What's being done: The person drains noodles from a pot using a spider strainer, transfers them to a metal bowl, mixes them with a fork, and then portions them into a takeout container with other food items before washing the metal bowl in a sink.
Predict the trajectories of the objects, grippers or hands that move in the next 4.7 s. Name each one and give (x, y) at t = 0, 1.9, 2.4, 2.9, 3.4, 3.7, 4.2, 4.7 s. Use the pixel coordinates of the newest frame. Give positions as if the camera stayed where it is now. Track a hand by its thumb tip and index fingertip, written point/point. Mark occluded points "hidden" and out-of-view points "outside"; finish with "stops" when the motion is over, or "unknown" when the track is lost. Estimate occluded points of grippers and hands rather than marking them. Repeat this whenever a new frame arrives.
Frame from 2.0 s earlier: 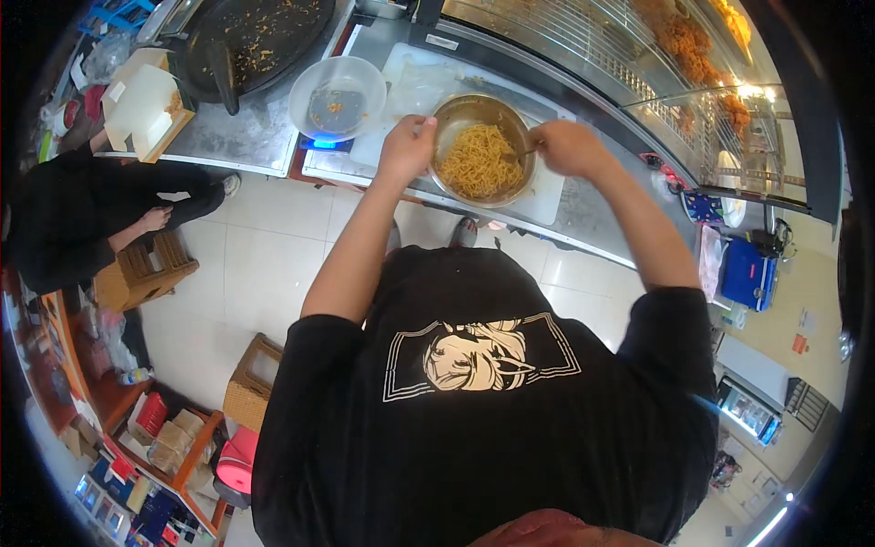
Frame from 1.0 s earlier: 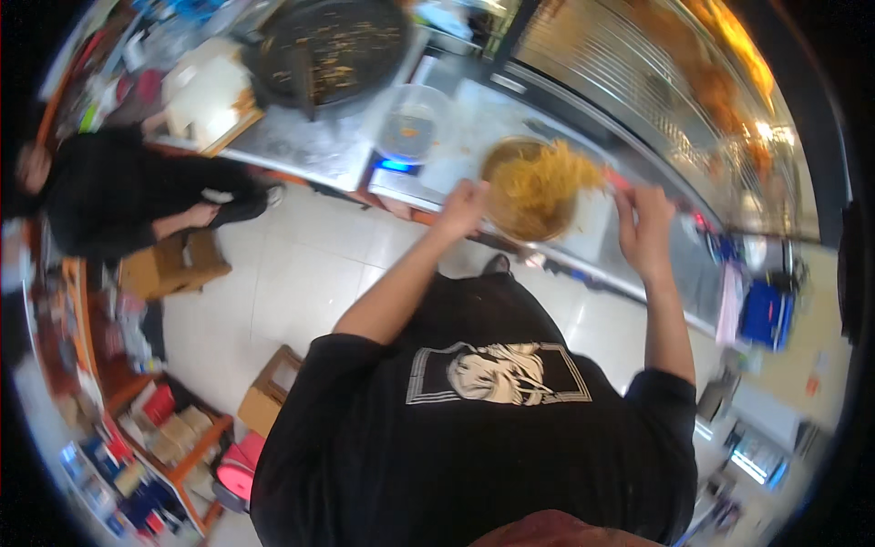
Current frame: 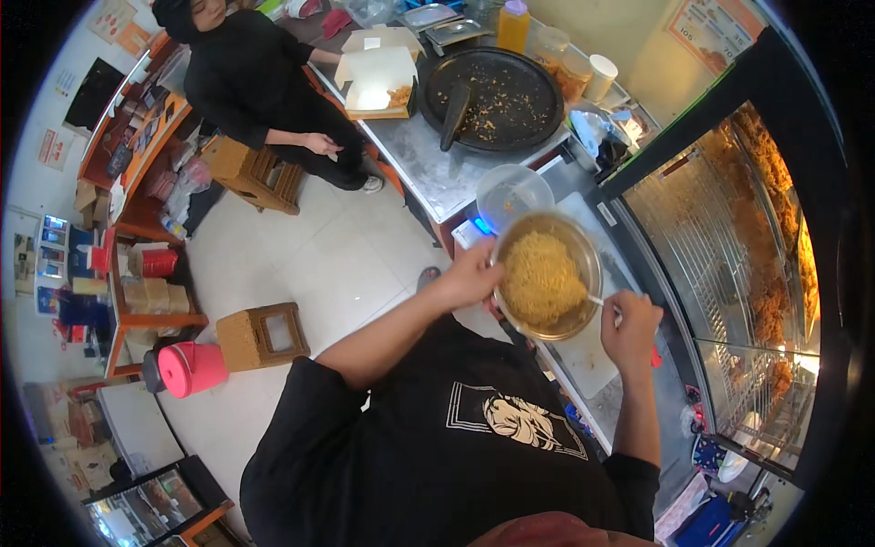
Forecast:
metal mixing bowl: (547, 275) (500, 82) stops
metal fork: (592, 298) hidden hidden outside outside outside outside hidden
takeout box with chicken and red sauce packet: hidden (398, 74) (406, 75) (386, 71) (435, 30) (464, 42) (463, 34) (428, 46)
yellow noodles: (541, 278) (478, 66) stops
left hand: (507, 265)/(508, 257) (365, 169)/(367, 182) (389, 78)/(377, 94) (352, 77)/(355, 87) (402, 28)/(409, 46) (433, 33)/(441, 54) (432, 28)/(446, 46) (399, 48)/(413, 59)
right hand: (611, 303)/(612, 305) outside outside outside unknown

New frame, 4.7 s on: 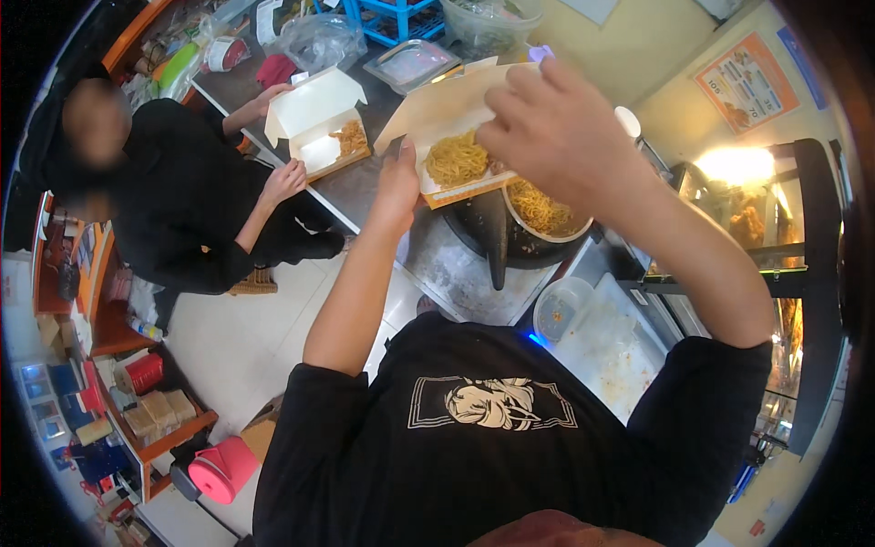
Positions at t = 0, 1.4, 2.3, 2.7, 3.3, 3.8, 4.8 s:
metal fork: hidden hidden (570, 193) (682, 136) (655, 132) (556, 176) hidden
takeout box with chicken and red sauce packet: (465, 150) (454, 179) (429, 167) (467, 145) (464, 142) (452, 148) (482, 140)
yellow noodles: (541, 209) (541, 209) (541, 194) (554, 186) (557, 183) (539, 195) (571, 190)
left hand: (408, 140)/(421, 145) (393, 177)/(406, 180) (365, 170)/(373, 169) (399, 138)/(403, 147) (397, 133)/(407, 147) (385, 142)/(389, 153) (414, 128)/(424, 145)
right hand: (513, 147)/(514, 143) (506, 214)/(493, 195) (592, 208)/(590, 204) (706, 158)/(701, 156) (694, 150)/(696, 144) (573, 185)/(576, 183) (775, 118)/(770, 123)

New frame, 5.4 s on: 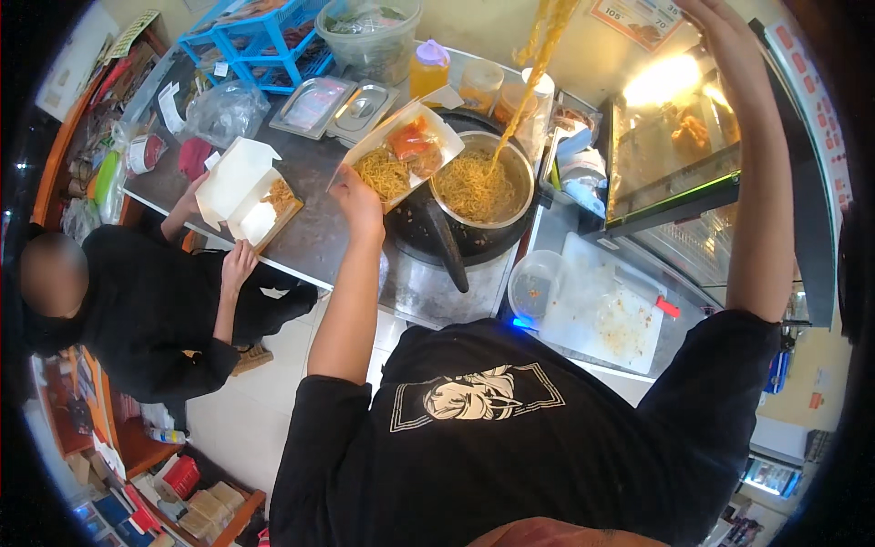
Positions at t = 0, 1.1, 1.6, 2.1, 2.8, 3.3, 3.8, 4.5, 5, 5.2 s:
metal fork: hidden hidden hidden hidden (481, 102) (482, 161) (447, 117) (495, 239) (513, 178) (553, 138)
takeout box with chicken and red sauce packet: (402, 157) (388, 133) (434, 138) (479, 143) (456, 163) (457, 132) (446, 145) (316, 200) (322, 262) (323, 250)
left hand: (341, 164)/(355, 177) (333, 140)/(342, 154) (375, 133)/(379, 149) (423, 131)/(419, 153) (396, 151)/(421, 160) (386, 123)/(413, 130) (376, 137)/(407, 140) (286, 231)/(297, 221) (289, 284)/(300, 281) (301, 280)/(296, 280)

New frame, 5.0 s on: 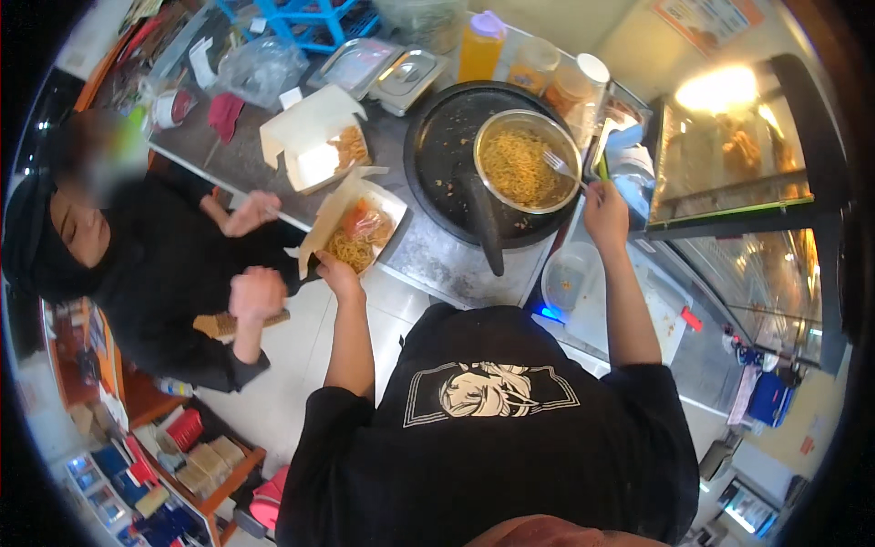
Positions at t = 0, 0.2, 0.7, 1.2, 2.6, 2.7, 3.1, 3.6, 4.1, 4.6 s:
metal mixing bowl: (528, 161) (528, 161) (528, 161) (553, 154) (352, 280) (354, 299) (344, 329) (299, 270) (313, 259) (306, 287)
metal fork: (565, 170) (610, 136) hidden hidden (333, 251) (333, 251) (333, 251) (333, 251) (336, 220) (329, 182)
takeout box with chicken and red sauce packet: (355, 230) (359, 217) (232, 165) stops
takeout box with fried chicken pieces: (319, 141) (319, 141) (319, 141) (319, 141) (319, 141) (319, 141) (345, 167) (320, 177) stops
yellow noodles: (522, 167) (522, 167) (522, 167) (546, 156) (368, 281) (370, 298) (357, 322) (309, 270) (326, 258) (317, 283)
left hand: (318, 247)/(329, 245) (330, 245)/(325, 245) (484, 141)/(468, 133) (515, 125)/(500, 129) (320, 308)/(333, 317) (325, 332)/(337, 337) (325, 367)/(336, 366) (268, 307)/(282, 317) (274, 298)/(282, 294) (289, 326)/(297, 318)
right hand: (593, 188)/(595, 189) (592, 163)/(596, 161) (574, 150)/(572, 145) (585, 149)/(582, 142) (370, 205)/(392, 198) (351, 184)/(369, 183) (385, 198)/(389, 197) (335, 172)/(341, 176) (360, 217)/(364, 202) (391, 152)/(385, 147)

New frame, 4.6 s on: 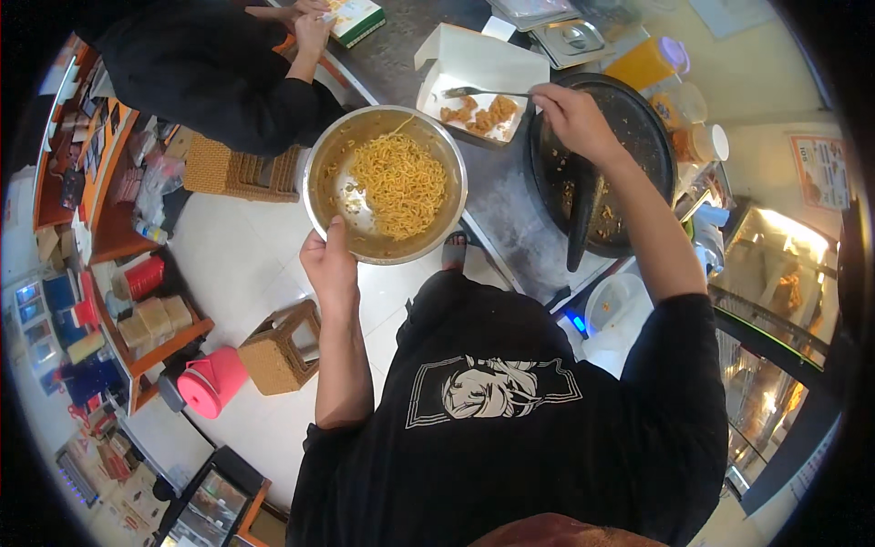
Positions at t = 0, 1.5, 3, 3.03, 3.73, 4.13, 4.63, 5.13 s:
metal mixing bowl: (386, 185) (382, 196) (421, 122) (421, 118) (418, 107) (399, 110) (395, 113) (411, 102)
metal fork: (485, 92) (438, 193) (436, 154) (432, 150) (504, 137) (513, 137) (510, 93) (518, 108)
yellow noodles: (398, 186) (399, 193) (430, 126) (430, 123) (437, 109) (441, 113) (449, 107) (451, 98)
left hand: (336, 218)/(348, 213) (333, 229)/(341, 219) (369, 143)/(383, 147) (368, 137)/(380, 141) (386, 77)/(376, 89) (375, 65)/(367, 74) (375, 61)/(368, 71) (387, 67)/(375, 76)
right hand: (540, 100)/(533, 91) (486, 196)/(490, 197) (485, 156)/(504, 144) (484, 156)/(503, 145) (527, 129)/(524, 125) (509, 128)/(512, 120) (511, 99)/(505, 92) (508, 121)/(510, 121)

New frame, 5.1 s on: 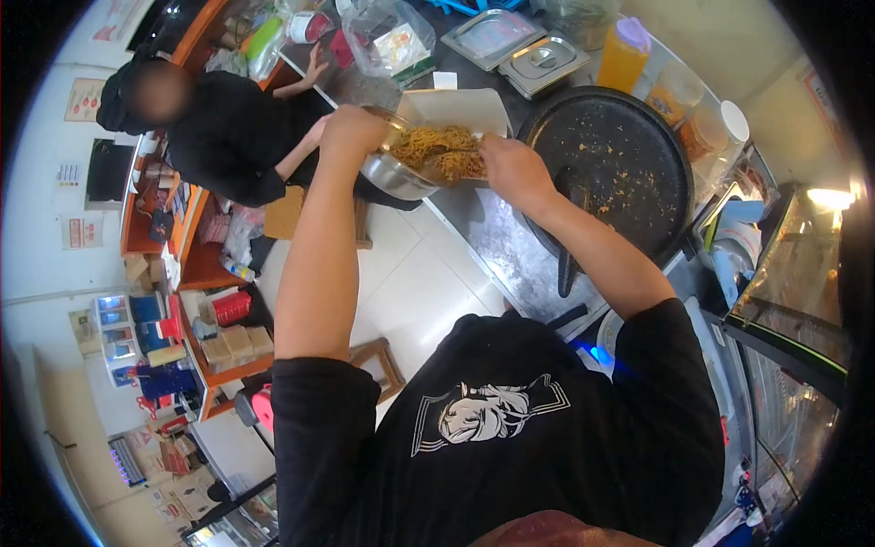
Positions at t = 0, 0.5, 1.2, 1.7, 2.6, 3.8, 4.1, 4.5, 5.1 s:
metal mixing bowl: (402, 159) (401, 151) (397, 146) (387, 151) (403, 157) (398, 165) (394, 168) (397, 174) (405, 195)
metal fork: (462, 146) (449, 141) (454, 155) (434, 145) (449, 158) (463, 170) (464, 178) (465, 161) hidden
yellow noodles: (437, 148) (451, 148) stops
left hand: (374, 134)/(369, 143) (375, 129)/(363, 132) (362, 148)/(354, 154) (348, 161)/(349, 162) (379, 134)/(364, 134) (376, 144)/(365, 144) (369, 149)/(361, 149) (372, 158)/(363, 159) (371, 215)/(378, 222)
right hand: (485, 158)/(490, 157) (479, 161)/(486, 163) (493, 181)/(497, 181) (471, 182)/(478, 183) (479, 192)/(481, 183) (471, 194)/(478, 192) (473, 193)/(479, 194) (486, 184)/(492, 180) (462, 211)/(474, 213)

